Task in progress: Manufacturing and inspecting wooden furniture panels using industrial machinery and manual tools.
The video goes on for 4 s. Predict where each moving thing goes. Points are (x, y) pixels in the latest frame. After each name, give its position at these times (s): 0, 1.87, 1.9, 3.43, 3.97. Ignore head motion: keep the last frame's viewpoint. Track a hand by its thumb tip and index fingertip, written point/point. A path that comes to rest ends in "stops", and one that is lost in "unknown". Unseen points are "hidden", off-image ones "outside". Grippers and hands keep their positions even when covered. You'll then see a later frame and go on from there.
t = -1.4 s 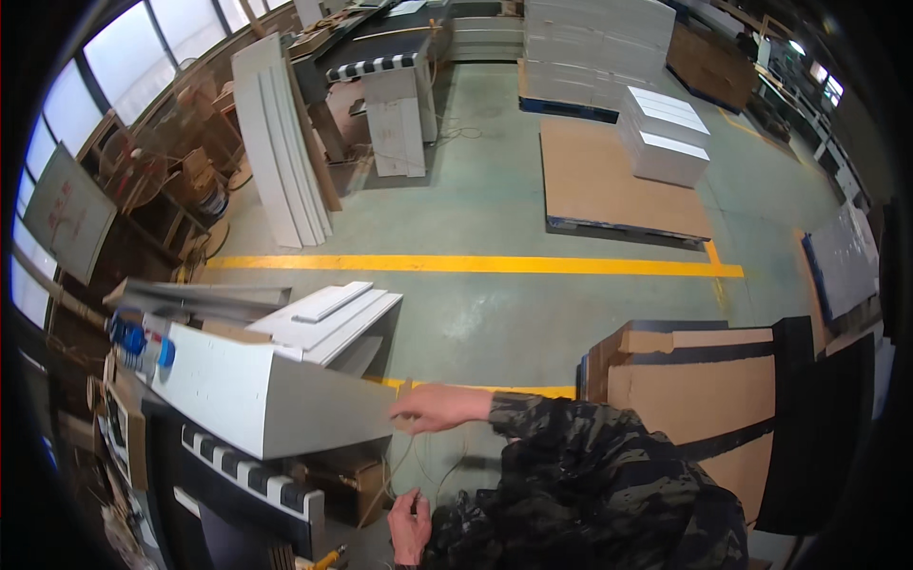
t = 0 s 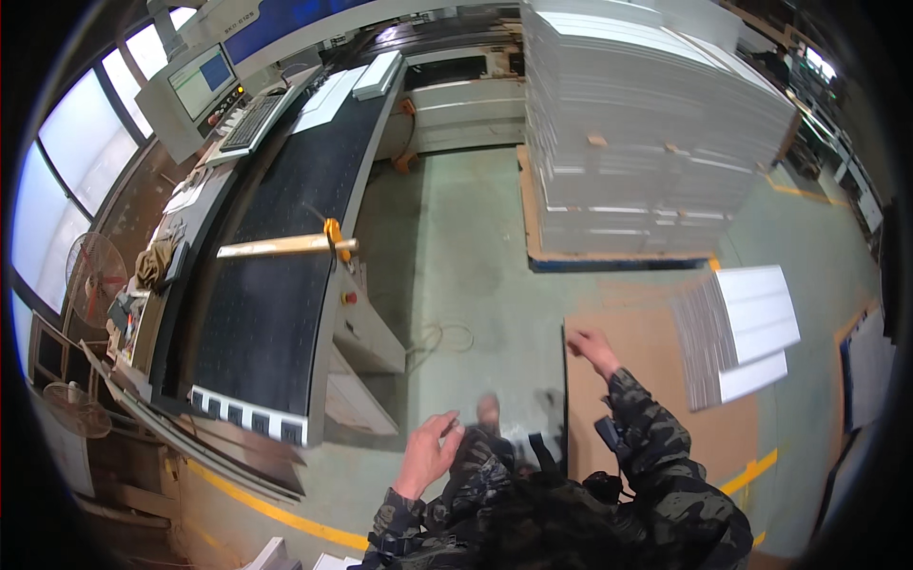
white grooved panel with drilled holes: (327, 97) (327, 102) (327, 103) (303, 209) (301, 218)
white grooved panel: (378, 71) (378, 71) (378, 71) (382, 84) (349, 65)
left hand: (460, 430)/(455, 415) (330, 111)/(307, 117) (330, 112)/(307, 117) (306, 212)/(282, 212) (365, 98)/(352, 104)
right hand: (571, 337)/(570, 348) (409, 77)/(415, 82) (409, 77)/(415, 82) (401, 74)/(405, 78) (366, 66)/(370, 67)

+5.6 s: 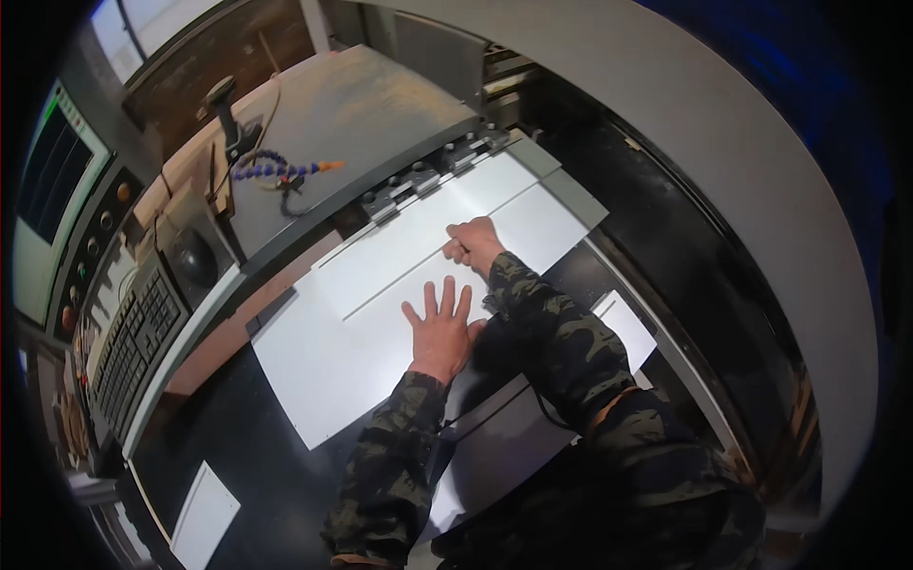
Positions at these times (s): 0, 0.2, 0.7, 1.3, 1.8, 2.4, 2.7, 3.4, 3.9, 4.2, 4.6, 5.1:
white grooved panel with drilled holes: (204, 516) (204, 516) (204, 516) (200, 507) (207, 545) (187, 567) (205, 542) stops
white grooved panel: (464, 264) (453, 268) (432, 238) (431, 350) stops
left hand: (480, 325)/(465, 289) (488, 314)/(471, 283) (342, 538)/(330, 521) outside outside outside (222, 565)/(205, 555) (233, 561)/(216, 551) (227, 562)/(212, 553) stops
right hand: (451, 230)/(451, 247) (457, 239)/(461, 236) (442, 211)/(457, 226) (253, 467)/(239, 426) (279, 539)/(249, 510) outside outside outside/(228, 560) outside outside outside outside

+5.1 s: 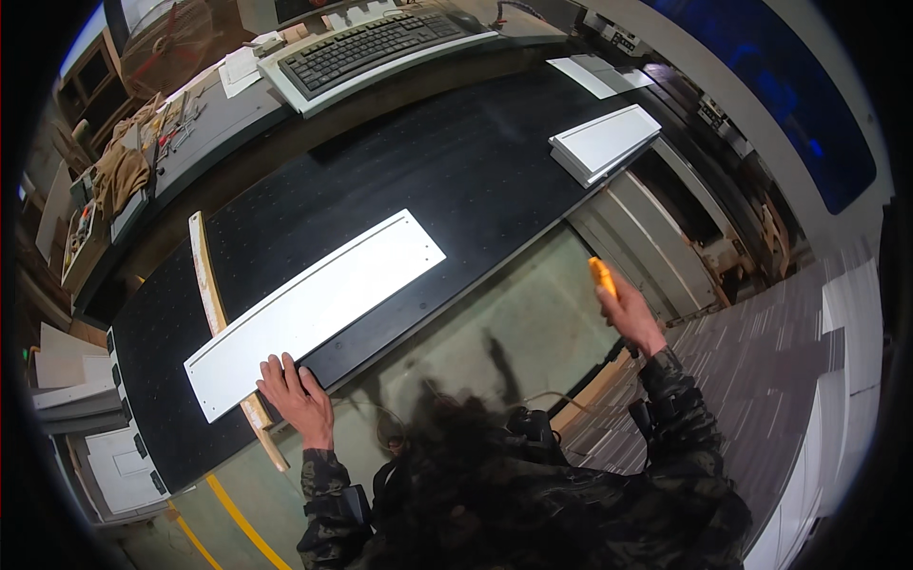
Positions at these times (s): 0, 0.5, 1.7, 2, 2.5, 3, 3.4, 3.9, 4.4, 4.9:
white grooved panel with drilled holes: (311, 311) (295, 318) (299, 297) (299, 297) hidden hidden hidden hidden hidden hidden
yellow air blow gun: (603, 278) (393, 374) (238, 499) hidden hidden hidden hidden hidden hidden hidden
left hand: (300, 373)/(285, 356) (305, 370)/(288, 351) outside outside outside unknown
right hand: (599, 291)/(600, 264) (424, 381)/(381, 352) (231, 523)/(236, 521) (186, 505)/(201, 509) (141, 553)/(142, 549) (147, 534)/(152, 532) unknown

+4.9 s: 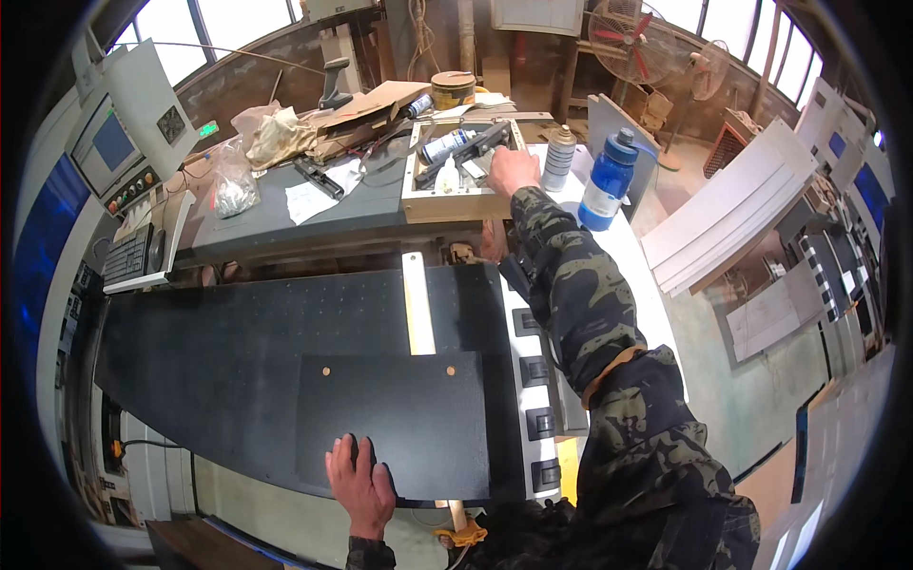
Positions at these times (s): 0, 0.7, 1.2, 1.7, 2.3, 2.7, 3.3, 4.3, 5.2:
small thin wooden stick: hidden (541, 326) (495, 489) (486, 473) (488, 475) (490, 471) (488, 468) (321, 474) (325, 466)
left hand: (376, 469)/(364, 445) (373, 457)/(364, 431) (425, 469)/(381, 420) (412, 463)/(372, 418) (415, 462)/(374, 417) (418, 462)/(377, 416) (415, 462)/(376, 420) (441, 451)/(402, 412) (441, 453)/(401, 415)
right hand: (493, 168)/(498, 166) (550, 332)/(545, 330) (498, 503)/(493, 501) (491, 485)/(488, 485) (490, 487)/(487, 488) (492, 483)/(488, 482) (488, 483)/(492, 469) (327, 491)/(330, 489) (324, 467)/(324, 470)

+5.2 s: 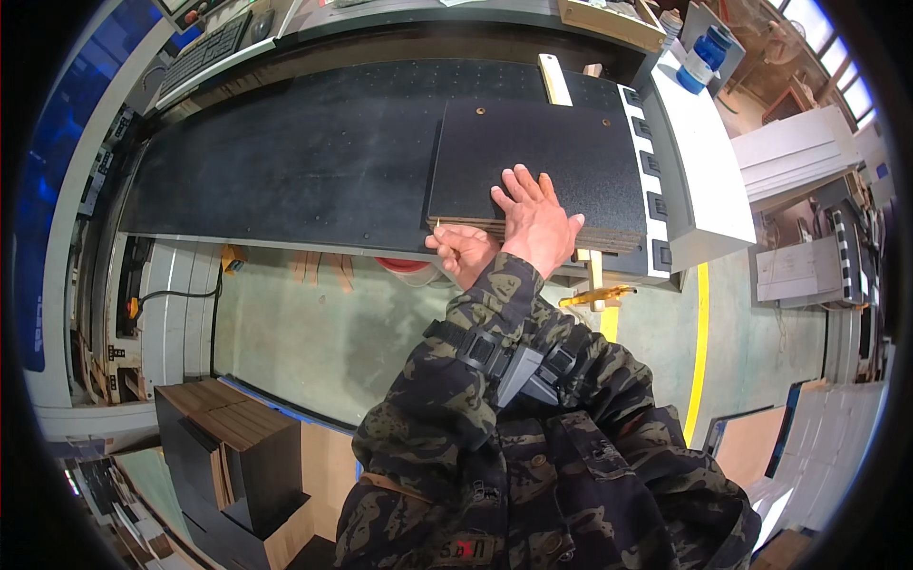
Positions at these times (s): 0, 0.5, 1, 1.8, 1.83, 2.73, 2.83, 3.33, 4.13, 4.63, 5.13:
black rectangular panel: (197, 463) (197, 463) (197, 463) (197, 463) (197, 463) (197, 463) (197, 463) (197, 463) (210, 481) (221, 487) (208, 490)
left hand: (574, 217)/(538, 176) (573, 229)/(540, 182) (561, 250)/(530, 191) (542, 284)/(504, 219) (543, 284)/(506, 219) (409, 387)/(392, 363) (374, 412)/(366, 401) (339, 477)/(350, 477) (247, 491)/(274, 497) (271, 499)/(294, 500) (260, 503)/(263, 494)
right hand: (438, 229)/(433, 235) (511, 351)/(499, 356) (729, 267)/(724, 269) (626, 27)/(623, 27) (627, 28)/(625, 28) (640, 384)/(614, 363) (560, 396)/(537, 368) (313, 330)/(318, 329) (240, 299)/(250, 302) (218, 345)/(228, 346) (218, 323)/(227, 325)

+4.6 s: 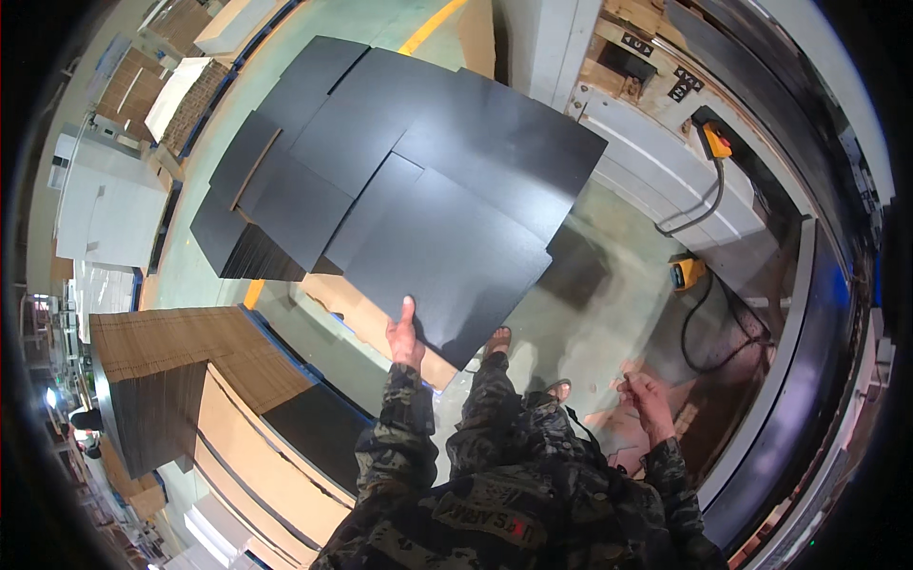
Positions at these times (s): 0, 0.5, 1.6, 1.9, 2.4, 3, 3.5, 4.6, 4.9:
black rectangular panel: (445, 268) (455, 312) (804, 401) (820, 361) (835, 339) (796, 397) (828, 396) (778, 301) (779, 287)
left hand: (407, 299)/(397, 305) (406, 307)/(417, 300) (725, 337)/(734, 348) (754, 317)/(762, 326) (772, 310)/(779, 318) (820, 354)/(838, 342) (795, 379)/(785, 376) (757, 251)/(753, 263) (757, 240)/(751, 255)
right hand: (635, 378)/(626, 380) (654, 385)/(645, 385) (699, 481)/(704, 476) (694, 494)/(701, 499) (691, 499)/(693, 508) (790, 449)/(792, 435) (791, 406)/(794, 393) (697, 482)/(705, 490) (699, 484)/(704, 493)

